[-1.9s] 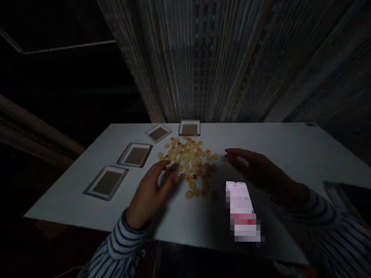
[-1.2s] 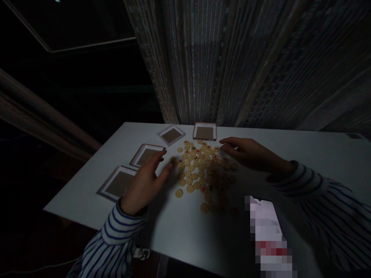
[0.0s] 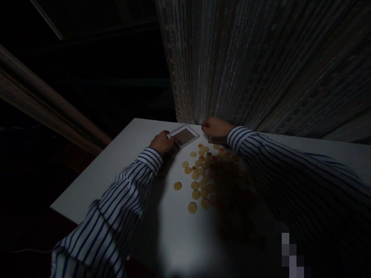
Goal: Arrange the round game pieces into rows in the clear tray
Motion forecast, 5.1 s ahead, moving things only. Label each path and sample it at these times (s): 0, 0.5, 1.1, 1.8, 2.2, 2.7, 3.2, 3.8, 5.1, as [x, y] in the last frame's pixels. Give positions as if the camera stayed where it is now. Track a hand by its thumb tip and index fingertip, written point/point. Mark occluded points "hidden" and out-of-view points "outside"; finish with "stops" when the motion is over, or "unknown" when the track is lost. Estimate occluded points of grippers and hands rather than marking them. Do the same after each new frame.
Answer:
clear tray with white-bordered brown insert: [184, 137] [184, 137] [184, 135] [182, 126] [184, 122] [193, 121] [211, 122] [237, 124] [279, 143]
left hand: [174, 137]/[169, 134] [176, 138]/[172, 138] [176, 137]/[173, 135] [172, 130]/[169, 124] [173, 128]/[171, 121] [177, 129]/[178, 117] [191, 131]/[192, 117] [215, 134]/[215, 118] [259, 161]/[257, 137]
right hand: [203, 129]/[202, 132] [196, 132]/[197, 133] [196, 131]/[197, 133] [199, 123]/[199, 126] [204, 121]/[203, 124] [216, 122]/[214, 125] [239, 125]/[234, 127] [274, 130]/[264, 131] [326, 158]/[307, 155]

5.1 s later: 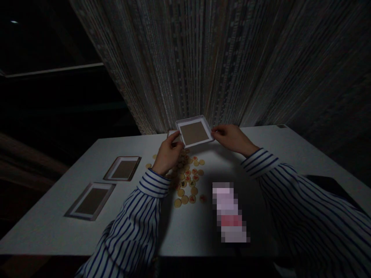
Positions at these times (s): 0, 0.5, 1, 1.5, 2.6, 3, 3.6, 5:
clear tray with white-bordered brown insert: [194, 132] [198, 137] [206, 144] [213, 152] [222, 162] [223, 164] stops
left hand: [183, 144]/[182, 131] [186, 150]/[185, 140] [195, 157]/[192, 147] [202, 166]/[201, 155] [211, 175]/[211, 164] [213, 176]/[215, 168] stops
right hand: [213, 134]/[210, 135] [218, 139]/[214, 139] [225, 148]/[222, 147] [234, 160]/[230, 155] [241, 169]/[237, 165] [241, 170]/[236, 166] [239, 170]/[233, 168] [240, 173]/[235, 171]

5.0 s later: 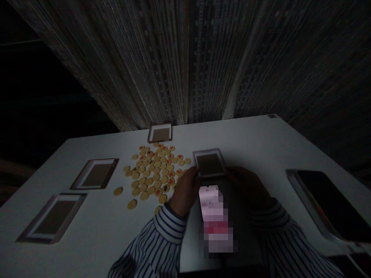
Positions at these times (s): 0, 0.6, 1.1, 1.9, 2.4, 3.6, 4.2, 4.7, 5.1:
left hand: [200, 179]/[201, 168] [182, 173]/[182, 165] [149, 193]/[149, 186] [141, 199]/[143, 195] [148, 202]/[153, 196] [165, 180]/[169, 179] [177, 200]/[182, 189] [188, 208]/[189, 198] [188, 210]/[189, 200]
right hand: [227, 172]/[222, 169] [232, 169]/[229, 164] [232, 170]/[228, 165] [217, 186]/[212, 182] [220, 177]/[219, 172] [209, 181]/[205, 177] [201, 185]/[196, 183] [203, 183]/[198, 180] [204, 179]/[201, 175]

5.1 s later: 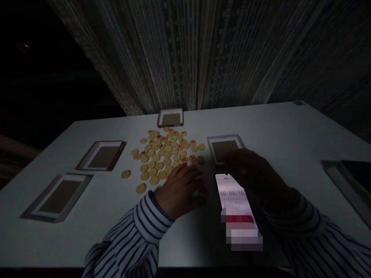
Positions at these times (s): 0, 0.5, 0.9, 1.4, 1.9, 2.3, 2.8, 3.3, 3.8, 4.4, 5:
round wooden game piece with red character: [203, 192] [203, 192] [203, 189] [200, 180] [207, 173] [216, 155] [224, 140] [229, 145] [235, 143] stops
left hand: [204, 199]/[204, 188] [204, 195]/[204, 189] [203, 191]/[206, 186] [200, 184]/[203, 176] [207, 177]/[210, 169] [217, 161]/[218, 151] [224, 144]/[225, 138] [230, 149]/[231, 138] [234, 151]/[236, 141] [236, 141]/[236, 139] [235, 140]/[239, 140]
right hand: [226, 164]/[221, 160] [227, 164]/[223, 161] [228, 163]/[223, 161] [229, 161]/[225, 162] [233, 158]/[227, 162] [235, 155]/[228, 158] [240, 150]/[231, 149] [239, 146]/[232, 145] [242, 146]/[237, 143] [245, 145]/[239, 139] [240, 149]/[234, 139]

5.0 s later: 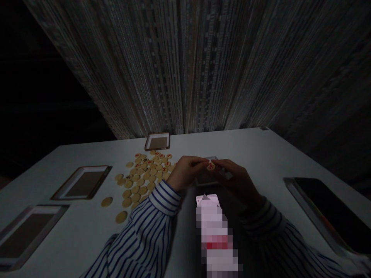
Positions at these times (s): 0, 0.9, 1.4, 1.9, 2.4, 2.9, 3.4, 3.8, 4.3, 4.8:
round wooden game piece with red character: [210, 166] [220, 162] [221, 167] [221, 173] [222, 175] [221, 175] stops
left hand: [209, 164]/[213, 163] [196, 169]/[198, 167] [195, 170]/[197, 170] [195, 172]/[196, 173] stops
right hand: [212, 172]/[208, 163] [220, 167]/[217, 158] [220, 169]/[219, 165] [220, 174]/[219, 173] [220, 177]/[220, 177] [219, 178]/[219, 177] [219, 179]/[219, 178] stops

